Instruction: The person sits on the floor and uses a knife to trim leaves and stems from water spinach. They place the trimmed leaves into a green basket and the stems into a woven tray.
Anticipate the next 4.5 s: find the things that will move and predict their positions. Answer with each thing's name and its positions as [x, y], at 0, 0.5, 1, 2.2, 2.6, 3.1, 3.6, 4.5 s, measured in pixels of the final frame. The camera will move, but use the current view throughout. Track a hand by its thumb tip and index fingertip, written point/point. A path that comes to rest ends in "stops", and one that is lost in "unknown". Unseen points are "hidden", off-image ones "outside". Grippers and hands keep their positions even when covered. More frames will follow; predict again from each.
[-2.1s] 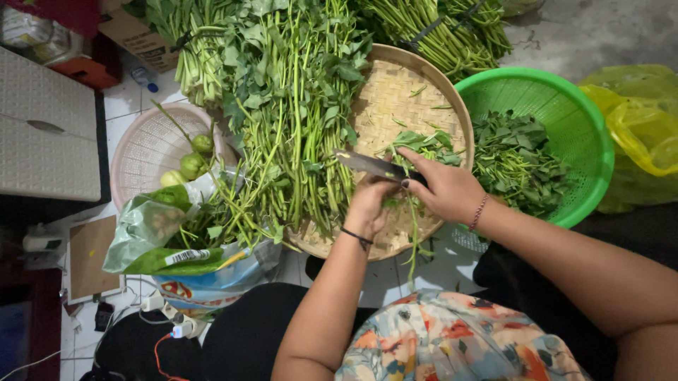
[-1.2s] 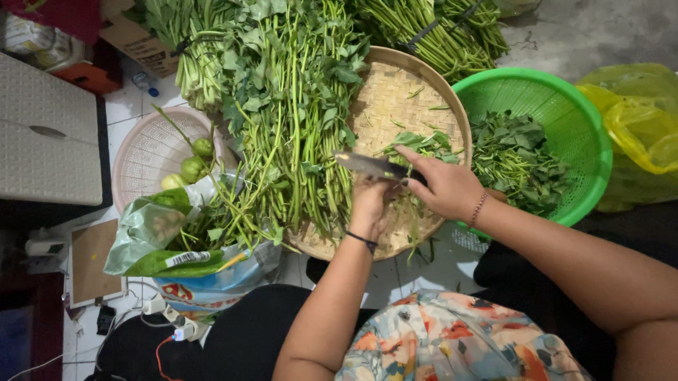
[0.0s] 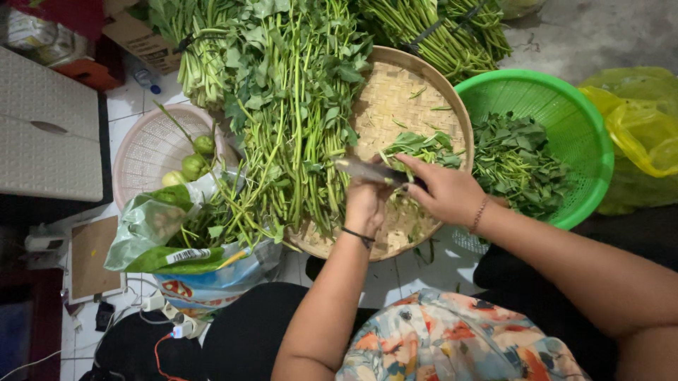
water spinach stalk: [405, 201] [409, 198] [400, 193] [403, 188] [400, 188] [390, 186] [402, 185] [396, 185]
left hand: [381, 173]/[380, 158] [395, 180]/[392, 160] [389, 174]/[389, 154] [396, 180]/[393, 158] [398, 176]/[396, 158] [383, 163]/[389, 152] [399, 180]/[398, 162] [398, 179]/[395, 162]
right hand: [409, 189]/[399, 153] [409, 184]/[400, 151] [413, 186]/[414, 135] [409, 184]/[401, 146] [408, 185]/[400, 147] [408, 191]/[397, 154] [410, 183]/[402, 146] [411, 187]/[398, 156]

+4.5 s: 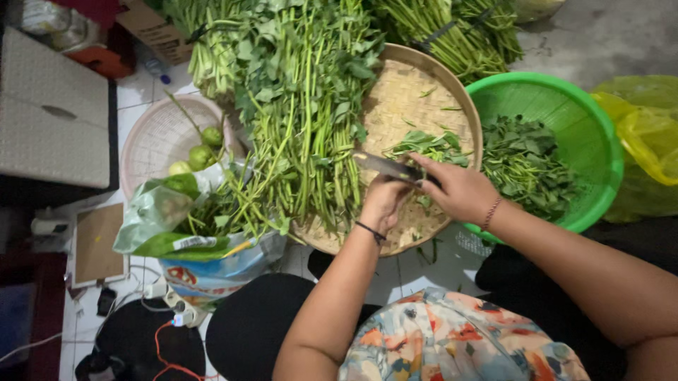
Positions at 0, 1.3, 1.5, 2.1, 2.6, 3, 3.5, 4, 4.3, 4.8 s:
large knife with wooden handle: [413, 176] [412, 154] [410, 154] [413, 139] [402, 136] [415, 156] [402, 153] [435, 127] [472, 107] [434, 141]
water spinach stalk: hidden hidden [300, 123] [290, 109] [370, 128] [398, 164] [399, 169] [432, 145] [441, 137] [417, 176]
left hand: [409, 179]/[407, 163] [294, 163]/[284, 153] [298, 163]/[294, 152] [259, 153]/[257, 137] [332, 165]/[333, 148] [357, 176]/[363, 162] [362, 183]/[371, 170] [248, 180]/[248, 167] [257, 174]/[242, 159] [411, 170]/[415, 157]
right hand: [424, 186]/[413, 155] [416, 161]/[409, 151] [417, 160]/[405, 146] [421, 147]/[406, 129] [419, 146]/[398, 138] [411, 144]/[411, 163] [407, 149]/[410, 165] [440, 113]/[423, 132] [481, 90]/[451, 123] [440, 124]/[433, 166]

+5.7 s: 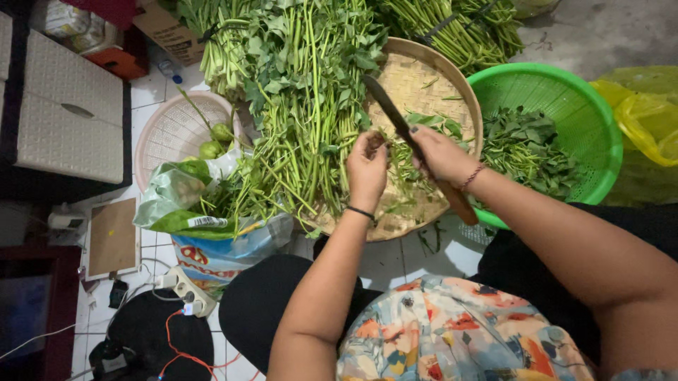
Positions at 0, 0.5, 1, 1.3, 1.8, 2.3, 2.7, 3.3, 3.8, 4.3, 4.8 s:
water spinach stalk: [400, 157] [403, 164] [414, 179] [414, 191] [423, 196] [425, 190] [429, 196] [428, 196] [427, 196] [428, 198] [429, 190]
left hand: [385, 144]/[382, 134] [396, 142]/[394, 133] [402, 149]/[398, 135] [403, 159]/[403, 136] [416, 162]/[417, 151] [406, 160]/[405, 142] [409, 156]/[405, 134] [419, 167]/[419, 155] [402, 151]/[399, 134] [408, 153]/[411, 145] [409, 154]/[405, 136]
right hand: [416, 133]/[407, 143] [418, 130]/[408, 148] [423, 134]/[417, 140] [423, 160]/[417, 127] [422, 152]/[426, 127] [426, 154]/[429, 126] [419, 159]/[420, 123] [423, 147]/[424, 127] [417, 161]/[413, 124] [418, 153]/[415, 116] [420, 153]/[420, 120]

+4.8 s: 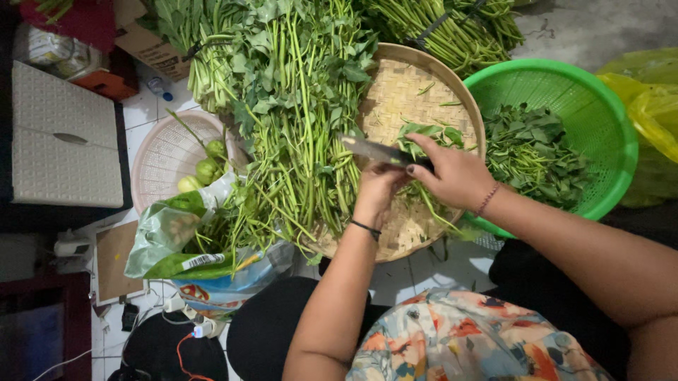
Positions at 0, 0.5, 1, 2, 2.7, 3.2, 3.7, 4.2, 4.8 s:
water spinach stalk: [428, 204] [424, 210] [427, 202] [419, 205] [420, 206] [414, 201] [424, 202] [421, 194] [425, 190]
left hand: [404, 169]/[400, 150] [404, 168]/[404, 154] [389, 159]/[389, 146] [410, 174]/[409, 159] [412, 169]/[413, 160] [399, 160]/[400, 143] [414, 174]/[416, 161] [407, 171]/[407, 147] [409, 171]/[409, 157]

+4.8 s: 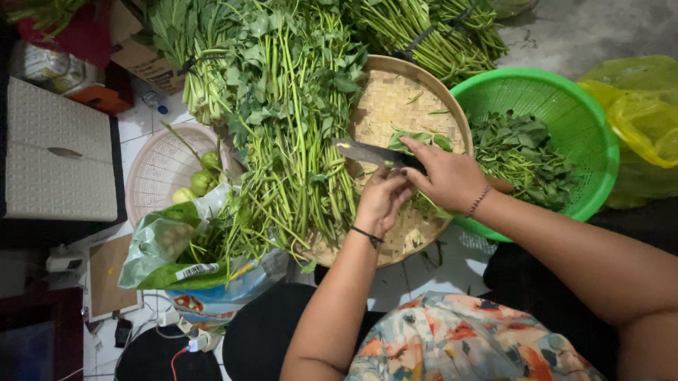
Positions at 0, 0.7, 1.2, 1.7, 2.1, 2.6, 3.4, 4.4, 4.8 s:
large knife with wooden handle: [407, 162] [401, 167] [402, 157] [399, 168] [401, 160] [408, 144] [394, 169] [429, 142] [431, 177]
water spinach stalk: [418, 195] [407, 193] [412, 189] [398, 188] [404, 180] [397, 159] [389, 174] hidden hidden
left hand: [401, 177]/[402, 163] [396, 173]/[394, 151] [406, 178]/[406, 163] [388, 165]/[387, 148] [402, 174]/[401, 162] [400, 173]/[399, 152] [398, 173]/[388, 143] [324, 244]/[318, 226] [324, 214]/[319, 199]
right hand: [408, 173]/[405, 137] [407, 177]/[403, 138] [407, 168]/[406, 137] [403, 179]/[396, 140] [406, 172]/[400, 144] [415, 157]/[410, 134] [404, 180]/[391, 152] [436, 145]/[448, 149] [444, 186]/[436, 178]

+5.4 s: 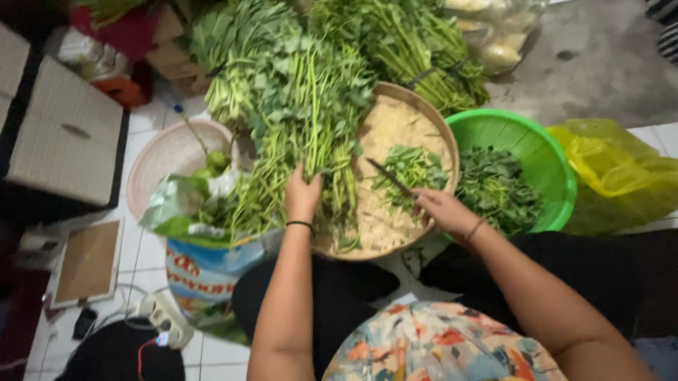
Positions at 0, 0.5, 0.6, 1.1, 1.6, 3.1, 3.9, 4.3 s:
large knife with wooden handle: [408, 194] [407, 188] [407, 185] [423, 178] [447, 181] [381, 200] [397, 194] [408, 185]
water spinach stalk: [314, 122] [302, 114] [287, 92] [364, 89] [399, 157] [426, 173] [421, 177] [376, 164]
left hand: [319, 175]/[302, 161] [296, 154]/[290, 153] [274, 131]/[271, 131] [331, 176]/[329, 169] [350, 210]/[349, 204] [357, 170]/[355, 157] [394, 245]/[387, 216] [356, 220]/[363, 222]
right hand: [418, 199]/[410, 192] [417, 197]/[409, 188] [419, 196]/[410, 186] [433, 186]/[424, 179] [453, 174]/[441, 177] [384, 211]/[379, 205] [399, 206]/[389, 183] [408, 196]/[403, 177]

